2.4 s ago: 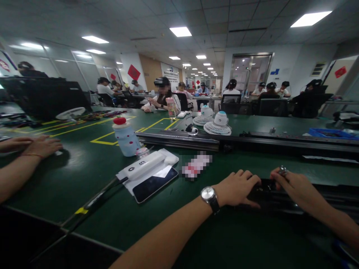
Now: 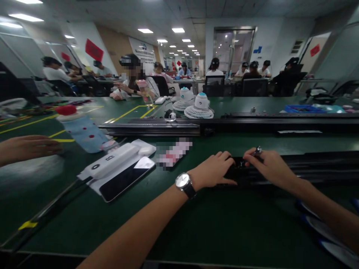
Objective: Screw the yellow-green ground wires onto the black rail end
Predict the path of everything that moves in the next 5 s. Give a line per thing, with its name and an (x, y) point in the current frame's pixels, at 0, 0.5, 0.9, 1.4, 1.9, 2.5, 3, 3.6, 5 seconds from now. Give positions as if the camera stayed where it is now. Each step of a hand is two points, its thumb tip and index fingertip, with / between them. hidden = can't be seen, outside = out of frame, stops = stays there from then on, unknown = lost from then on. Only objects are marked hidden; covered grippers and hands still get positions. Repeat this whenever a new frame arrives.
left hand: (237, 185)/(237, 166) (235, 184)/(240, 166) (233, 183)/(237, 182) (234, 180)/(238, 180) stops

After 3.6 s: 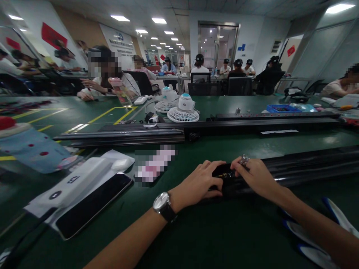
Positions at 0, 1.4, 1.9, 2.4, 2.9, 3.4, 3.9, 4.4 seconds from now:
left hand: (221, 195)/(222, 192) (223, 198)/(223, 194) (222, 199)/(221, 195) stops
right hand: (235, 163)/(235, 172) (234, 170)/(228, 171) (233, 172)/(228, 173) (233, 171)/(228, 172) (239, 166)/(236, 167) stops

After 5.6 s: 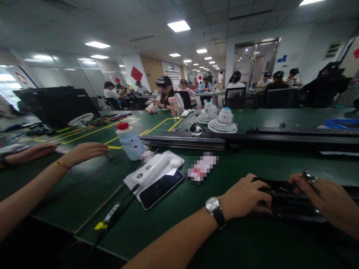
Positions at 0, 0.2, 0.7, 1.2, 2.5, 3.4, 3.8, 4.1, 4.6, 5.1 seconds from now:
small silver wrench: (307, 179) (307, 179) (296, 181) (308, 175) (315, 172) (319, 174) stops
left hand: (273, 216)/(270, 208) (273, 215)/(269, 209) (272, 215)/(268, 208) (272, 214)/(270, 208) (278, 202)/(281, 200) (282, 190)/(290, 196) (283, 193)/(286, 198) (278, 194)/(283, 198) (278, 193)/(283, 197) (275, 191)/(277, 195)
right hand: (298, 183)/(291, 183) (296, 184)/(291, 185) (290, 184)/(284, 185) (297, 178)/(292, 181) (309, 173)/(302, 175) (315, 174)/(307, 176) (313, 176)/(306, 178) (312, 176)/(306, 178) stops

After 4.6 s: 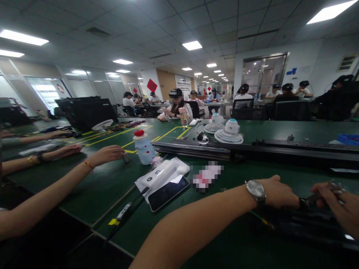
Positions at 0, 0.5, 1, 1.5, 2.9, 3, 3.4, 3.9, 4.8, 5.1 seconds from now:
small silver wrench: (325, 191) (325, 192) (324, 189) (324, 189) (325, 189) (325, 189) (326, 189) (329, 191) (303, 206) (302, 209)
left hand: (283, 207)/(289, 212) (280, 204)/(282, 209) (276, 201)/(281, 206) (271, 202)/(278, 207) (278, 203)/(280, 202) (279, 204)/(280, 203) (281, 207)/(277, 201) (278, 204)/(281, 205) (279, 202)/(284, 203) (280, 203)/(286, 202)
right hand: (320, 191)/(314, 195) (317, 190)/(311, 193) (316, 187)/(309, 190) (315, 185)/(308, 191) (315, 186)/(308, 191) (315, 187)/(308, 191) (316, 188)/(308, 191) (316, 191)/(309, 194) (293, 205)/(289, 208) (289, 210)/(286, 212)

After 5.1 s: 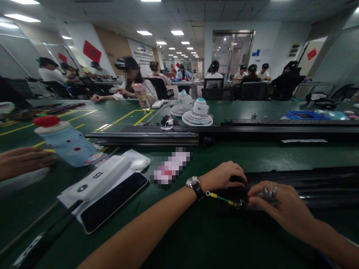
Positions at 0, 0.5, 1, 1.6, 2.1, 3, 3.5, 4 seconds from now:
small silver wrench: (264, 194) (267, 205) (264, 205) (265, 203) (270, 199) (269, 206) (275, 190) (274, 187)
left hand: (244, 188)/(249, 185) (245, 189)/(246, 187) (244, 188)/(246, 187) (245, 189)/(248, 186) (243, 187)/(253, 180) (244, 191)/(252, 178) stops
right hand: (252, 198)/(249, 199) (250, 208)/(249, 208) (252, 205)/(247, 211) (251, 207)/(248, 209) (256, 201)/(254, 204) (254, 211)/(253, 209) (263, 198)/(262, 196) (264, 191)/(262, 194)

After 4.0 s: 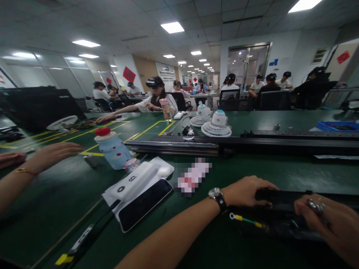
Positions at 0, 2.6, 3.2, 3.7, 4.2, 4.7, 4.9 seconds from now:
small silver wrench: (313, 207) (309, 205) (300, 218) (301, 221) (300, 223) (303, 215) (299, 219)
left hand: (272, 207)/(282, 193) (288, 212)/(293, 207) (276, 202)/(282, 189) (274, 199)/(282, 190) (278, 203)/(281, 190) (274, 200)/(281, 191) (277, 202)/(280, 190)
right hand: (300, 210)/(296, 213) (299, 221)/(300, 221) (282, 219)/(282, 218) (282, 221)/(282, 221) (281, 222)/(283, 222) (285, 217)/(285, 218) (282, 221)/(281, 220)

